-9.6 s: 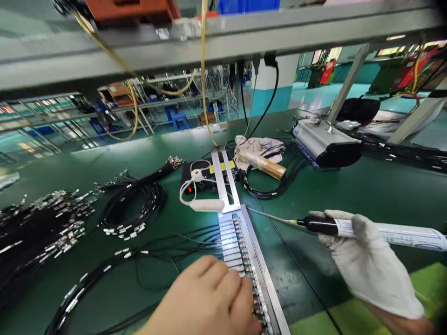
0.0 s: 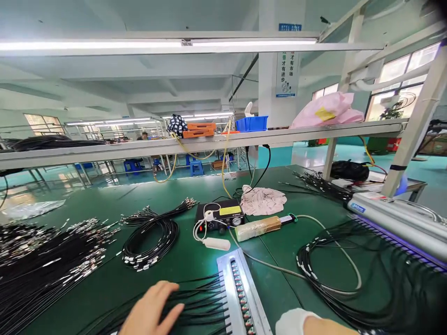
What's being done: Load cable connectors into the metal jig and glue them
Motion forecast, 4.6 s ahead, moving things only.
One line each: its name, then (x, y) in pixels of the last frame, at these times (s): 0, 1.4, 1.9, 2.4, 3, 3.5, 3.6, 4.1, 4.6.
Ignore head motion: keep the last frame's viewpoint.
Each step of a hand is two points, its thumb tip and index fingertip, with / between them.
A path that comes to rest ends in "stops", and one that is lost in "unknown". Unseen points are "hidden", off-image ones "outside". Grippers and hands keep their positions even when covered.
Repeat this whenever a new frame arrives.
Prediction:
slotted metal jig with hinged lid: (241, 296) (248, 294) (245, 279) (247, 286) (255, 316) stops
bundle of black cables: (185, 290) (185, 290) (185, 290) (167, 285) (174, 261) (159, 284) (159, 298) (169, 289) (169, 289)
left hand: (187, 296)/(189, 285) (231, 259)/(228, 254) (235, 256)/(235, 257) (179, 309)/(184, 288) (200, 272)/(187, 290) (187, 290)/(161, 310) (185, 296)/(157, 315) outside/(166, 319) unknown

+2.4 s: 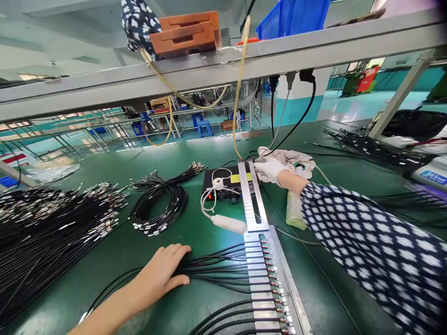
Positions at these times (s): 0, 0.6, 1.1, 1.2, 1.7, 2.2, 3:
slotted metal jig with hinged lid: (267, 274) (275, 303) stops
bundle of black cables: (168, 268) (160, 269) (152, 280) (153, 294) (170, 273) stops
bundle of black cables: (217, 318) (217, 318) (217, 318) (217, 318) (217, 318) (198, 315) (161, 307)
left hand: (189, 279)/(193, 257) (205, 264)/(190, 278) (190, 281)/(163, 294) (188, 288)/(159, 299) (179, 313)/(176, 286) unknown
right hand: (252, 168)/(254, 165) (281, 259)/(278, 233) stops

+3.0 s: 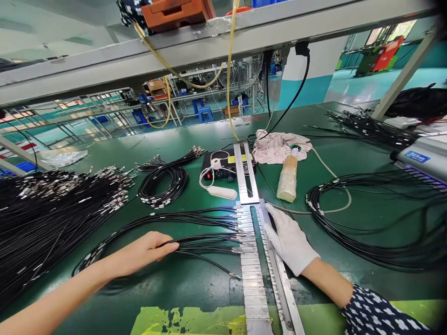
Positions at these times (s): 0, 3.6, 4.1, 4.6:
bundle of black cables: hidden (153, 183) (73, 194) (163, 244)
left hand: (180, 250)/(159, 264) (165, 170)/(161, 169) (85, 193)/(87, 193) (176, 262)/(161, 259)

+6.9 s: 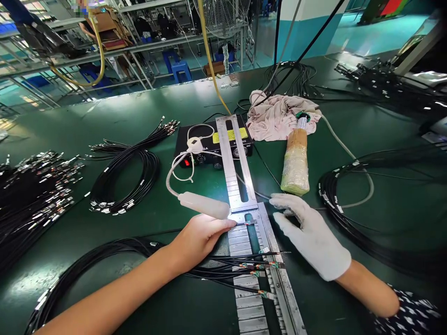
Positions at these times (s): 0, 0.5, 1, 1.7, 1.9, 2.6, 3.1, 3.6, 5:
left hand: (227, 226)/(236, 226) (229, 230)/(242, 224) (221, 228)/(238, 225) (202, 297)/(201, 311) (218, 263)/(223, 272) (242, 250)/(246, 251) (217, 236)/(231, 234) (217, 239)/(231, 232) (219, 246)/(228, 241)
right hand: (278, 214)/(271, 204) (277, 216)/(268, 206) (277, 216)/(266, 209) (286, 251)/(275, 238) (285, 239)/(274, 229) (292, 224)/(283, 217) (291, 224)/(282, 216) (283, 238)/(255, 224) (293, 228)/(275, 217)

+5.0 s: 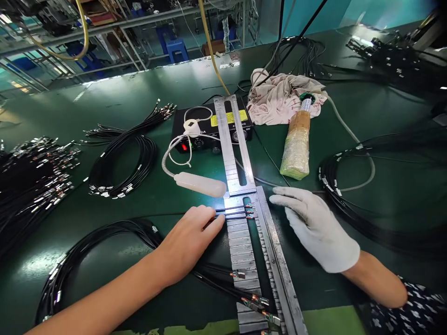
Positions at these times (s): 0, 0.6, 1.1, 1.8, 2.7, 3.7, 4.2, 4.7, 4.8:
bundle of black cables: (126, 226) (126, 226) (126, 226) (126, 226) (126, 226) (104, 240) (117, 234) stops
left hand: (215, 226)/(225, 222) (209, 226)/(231, 217) (214, 244)/(219, 248) (231, 233)/(241, 225) (227, 232)/(239, 224) (179, 290)/(197, 289) (233, 264)/(243, 257) (203, 233)/(224, 229) (203, 232)/(224, 229)
right hand: (290, 210)/(272, 200) (277, 219)/(254, 212) (291, 225)/(271, 211) (288, 223)/(268, 212) (287, 222)/(264, 213) (275, 242)/(266, 230) (277, 219)/(268, 212) stops

